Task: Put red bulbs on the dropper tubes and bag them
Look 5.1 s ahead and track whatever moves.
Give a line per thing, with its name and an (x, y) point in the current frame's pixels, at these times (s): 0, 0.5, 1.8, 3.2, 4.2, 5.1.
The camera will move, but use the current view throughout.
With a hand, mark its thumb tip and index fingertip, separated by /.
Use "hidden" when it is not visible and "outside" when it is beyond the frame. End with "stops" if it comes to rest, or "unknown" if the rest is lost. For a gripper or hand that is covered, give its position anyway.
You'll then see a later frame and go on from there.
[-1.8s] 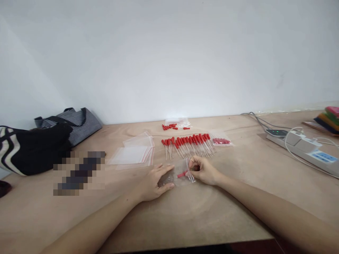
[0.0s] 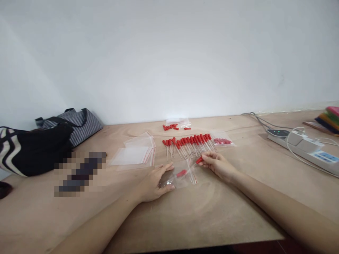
dropper with red bulb: (194, 165) (181, 178) (181, 179) stops
dropper with red bulb: hidden hidden (203, 143) (180, 176) (177, 177) (177, 177)
dropper with red bulb: hidden hidden hidden hidden (208, 142) (192, 160)
right hand: (201, 156)/(202, 158) (190, 178)/(189, 179) (200, 126)/(200, 129) (187, 176)/(185, 178) (203, 131)/(204, 134) (198, 151)/(202, 153)

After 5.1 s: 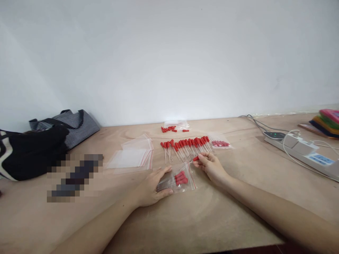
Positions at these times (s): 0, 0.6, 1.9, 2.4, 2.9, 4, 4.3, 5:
clear zip bag: (175, 180) (175, 179) (175, 179) (175, 178) (174, 178) (173, 178) (172, 177) (168, 180)
dropper with red bulb: (190, 163) (174, 174) (171, 175) (171, 174) (171, 173) (171, 174) hidden hidden
dropper with red bulb: hidden hidden (203, 152) (190, 179) (201, 167) (184, 180) (177, 183) hidden
right hand: (197, 154)/(201, 156) (182, 167)/(181, 169) (202, 135)/(204, 139) (196, 166)/(199, 167) (209, 155)/(211, 156) (193, 181)/(188, 179) (187, 188)/(184, 183) (175, 192)/(182, 188)

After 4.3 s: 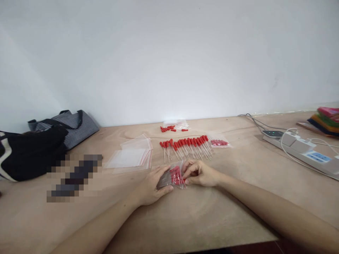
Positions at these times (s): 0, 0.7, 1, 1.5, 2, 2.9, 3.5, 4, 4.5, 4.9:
clear zip bag: (171, 176) (167, 179) (159, 170) (164, 164) (165, 158) (164, 161) (155, 162) (160, 159) (161, 156) (163, 154)
left hand: (172, 187)/(173, 167) (166, 191)/(172, 173) (150, 171)/(159, 166) (161, 178)/(159, 176) (156, 169)/(156, 172) (153, 171)/(156, 171) (149, 176)/(149, 170) (151, 172)/(155, 170) (152, 168)/(153, 169) (152, 164)/(155, 164)
right hand: (185, 186)/(182, 181) (174, 190)/(181, 187) (159, 185)/(168, 169) (172, 172)/(172, 172) (170, 167)/(169, 162) (170, 151)/(173, 151) (159, 155)/(158, 153) (162, 155)/(162, 154) (172, 163)/(174, 166) (174, 160)/(176, 163)

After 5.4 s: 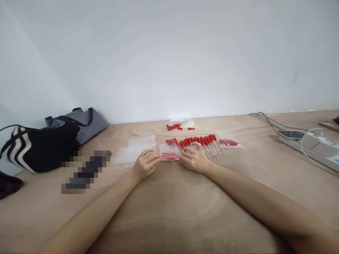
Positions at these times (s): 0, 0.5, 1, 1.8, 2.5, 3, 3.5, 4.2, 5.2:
clear zip bag: (169, 152) (169, 152) (168, 152) (168, 153) (169, 152) (168, 152) (165, 150) (174, 170) (227, 136)
left hand: (160, 160)/(163, 161) (162, 162)/(166, 162) (162, 162)/(166, 162) (164, 161)/(169, 161) (159, 160)/(162, 160) (160, 159)/(163, 160) (155, 157)/(152, 162) (172, 148)/(166, 156) (164, 160)/(158, 150)
right hand: (183, 155)/(183, 159) (182, 156)/(185, 160) (180, 157)/(181, 160) (173, 158)/(174, 163) (181, 155)/(182, 159) (177, 155)/(176, 159) (174, 160)/(176, 151) (183, 167)/(176, 165) (242, 142)/(233, 134)

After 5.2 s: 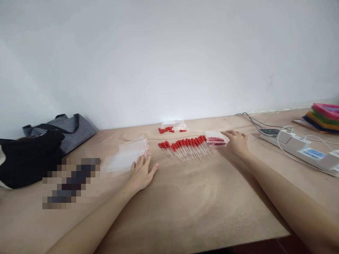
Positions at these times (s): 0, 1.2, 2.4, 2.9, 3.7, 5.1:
clear zip bag: (132, 161) (146, 170) (151, 172) (152, 172) (152, 173) (162, 174)
dropper with red bulb: hidden (173, 151) (184, 157) (179, 159) (179, 167) (169, 176)
left hand: (157, 165)/(150, 155) (163, 175)/(163, 162) (167, 180)/(167, 163) unknown
right hand: (229, 142)/(221, 135) (170, 156)/(175, 153) (184, 152)/(185, 152) (187, 160)/(183, 159) (185, 167)/(182, 166) (178, 173)/(175, 171)

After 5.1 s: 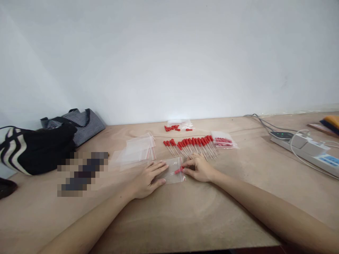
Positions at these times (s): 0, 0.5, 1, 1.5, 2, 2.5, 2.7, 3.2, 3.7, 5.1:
dropper with red bulb: (176, 148) (176, 148) (177, 148) (178, 143) (193, 156) (178, 165) (173, 169) (168, 172) stops
dropper with red bulb: hidden hidden hidden hidden (175, 147) (175, 147) (175, 147) (175, 147) (173, 148) (180, 163)
right hand: (183, 171)/(180, 169) (187, 155)/(186, 157) (175, 146)/(178, 146) (175, 140)/(177, 141) (197, 148)/(200, 142) (184, 162)/(184, 157) (180, 167)/(180, 163) (179, 166)/(177, 171) (167, 148)/(168, 147) (185, 159)/(190, 155)

